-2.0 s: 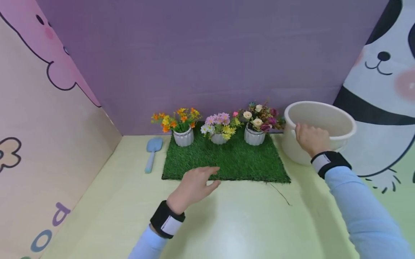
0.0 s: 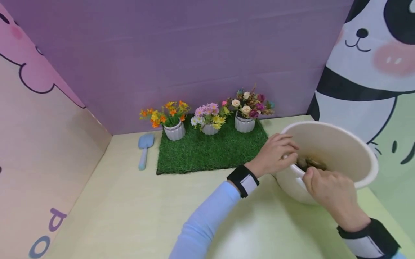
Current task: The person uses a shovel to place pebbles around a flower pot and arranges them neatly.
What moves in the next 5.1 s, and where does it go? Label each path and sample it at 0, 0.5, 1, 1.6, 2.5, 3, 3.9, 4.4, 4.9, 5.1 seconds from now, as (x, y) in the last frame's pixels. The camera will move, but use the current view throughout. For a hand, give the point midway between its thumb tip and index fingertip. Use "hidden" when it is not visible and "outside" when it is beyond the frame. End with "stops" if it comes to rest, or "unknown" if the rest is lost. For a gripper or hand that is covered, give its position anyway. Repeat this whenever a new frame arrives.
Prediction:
white plastic bucket: (326, 161) (320, 163) (324, 163) (323, 167) (296, 176) (264, 177) (201, 179) (177, 179) (163, 179) (161, 180)
left hand: (298, 155) (294, 155) (290, 158) (287, 165) (263, 176) (229, 180) (166, 187) (143, 187) (128, 188) (126, 188)
right hand: (316, 179) (351, 137) (342, 130) (339, 135) (310, 140) (278, 140) (220, 142) (198, 143) (184, 145) (183, 145)

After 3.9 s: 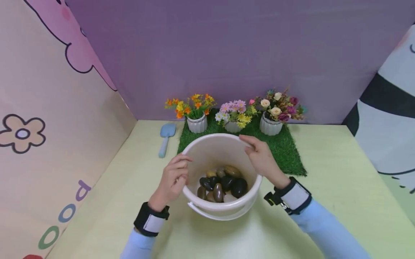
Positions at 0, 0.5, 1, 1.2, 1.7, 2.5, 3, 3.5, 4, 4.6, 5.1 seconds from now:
white plastic bucket: (220, 176) (196, 172) (182, 171) (181, 171) stops
light blue toy shovel: (167, 137) (167, 137) (167, 137) (167, 137) (167, 137) (167, 137) (167, 137) (165, 133) (160, 129) (126, 102) (108, 134)
left hand: (184, 179) (161, 175) (148, 174) (146, 174) (147, 171) (157, 137) (163, 139) (163, 139) (157, 136) (128, 104) (133, 114)
right hand: (244, 142) (221, 140) (207, 139) (205, 139) (205, 140) (205, 143) (205, 145) (205, 146) (205, 145) (198, 138) (145, 156)

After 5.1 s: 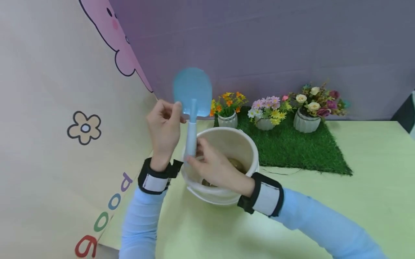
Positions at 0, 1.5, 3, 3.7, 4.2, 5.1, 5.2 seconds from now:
light blue toy shovel: (193, 112) (207, 128) hidden (213, 154) (211, 150) (207, 146) (207, 146)
tan oval pebble: (236, 165) (236, 165) hidden hidden (224, 152) (200, 150) (199, 151)
left hand: (179, 108) (193, 137) stops
right hand: (189, 148) (236, 138) (235, 160) (228, 160) (231, 160) (229, 152) (230, 151)

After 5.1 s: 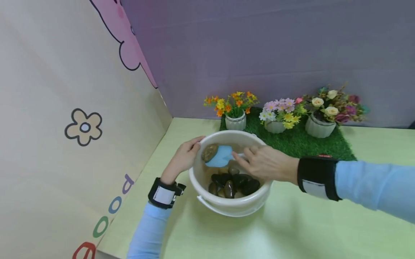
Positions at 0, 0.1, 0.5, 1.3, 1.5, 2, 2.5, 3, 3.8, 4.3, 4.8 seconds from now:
light blue toy shovel: (228, 155) (227, 156) (227, 159) (223, 155) (223, 155) (234, 154) (271, 135) (322, 137) (340, 151) stops
tan oval pebble: (209, 153) (208, 154) (208, 159) (202, 154) (208, 155) (219, 153) (254, 131) (305, 131) (323, 144) (311, 139) (311, 139)
right hand: (243, 159) (244, 157) (245, 161) (247, 160) (248, 160) (260, 160) (298, 146) (349, 153) (361, 163) (364, 161) (362, 160)

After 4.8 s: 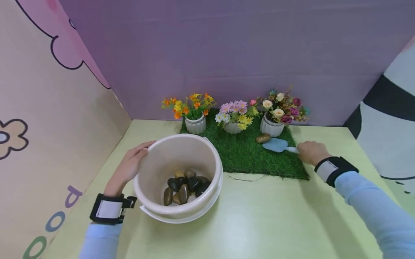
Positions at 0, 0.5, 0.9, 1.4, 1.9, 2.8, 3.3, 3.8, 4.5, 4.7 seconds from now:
light blue toy shovel: (284, 147) (281, 149) (293, 151) (203, 156) (196, 166) (185, 183) (184, 184) (179, 184) (176, 180) (175, 179)
brown oblong pebble: (184, 194) (184, 194) (184, 194) (184, 194) (184, 194) (184, 194) (184, 194) (163, 196) (156, 193) (155, 192)
black pebble: (173, 184) (173, 184) (173, 184) (173, 184) (173, 184) (176, 196) (175, 196) (172, 194) (167, 188) (166, 186)
right hand: (303, 156) (299, 160) (310, 159) (231, 143) unknown

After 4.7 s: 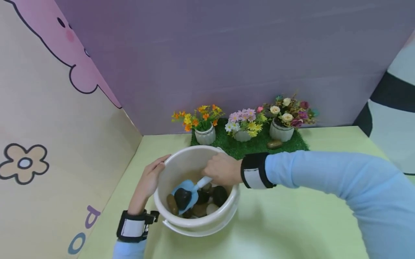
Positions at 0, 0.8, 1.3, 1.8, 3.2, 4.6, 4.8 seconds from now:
light blue toy shovel: (193, 189) (189, 179) (187, 175) (188, 173) (290, 148) (303, 147) (303, 146)
brown oblong pebble: (172, 204) (163, 189) (160, 179) (162, 177) (268, 143) (283, 149) (283, 149)
black pebble: (183, 198) (176, 185) (175, 178) (177, 174) (281, 144) (293, 148) (293, 147)
right hand: (212, 180) (210, 174) (210, 173) (212, 171) (313, 153) (320, 145) (320, 143)

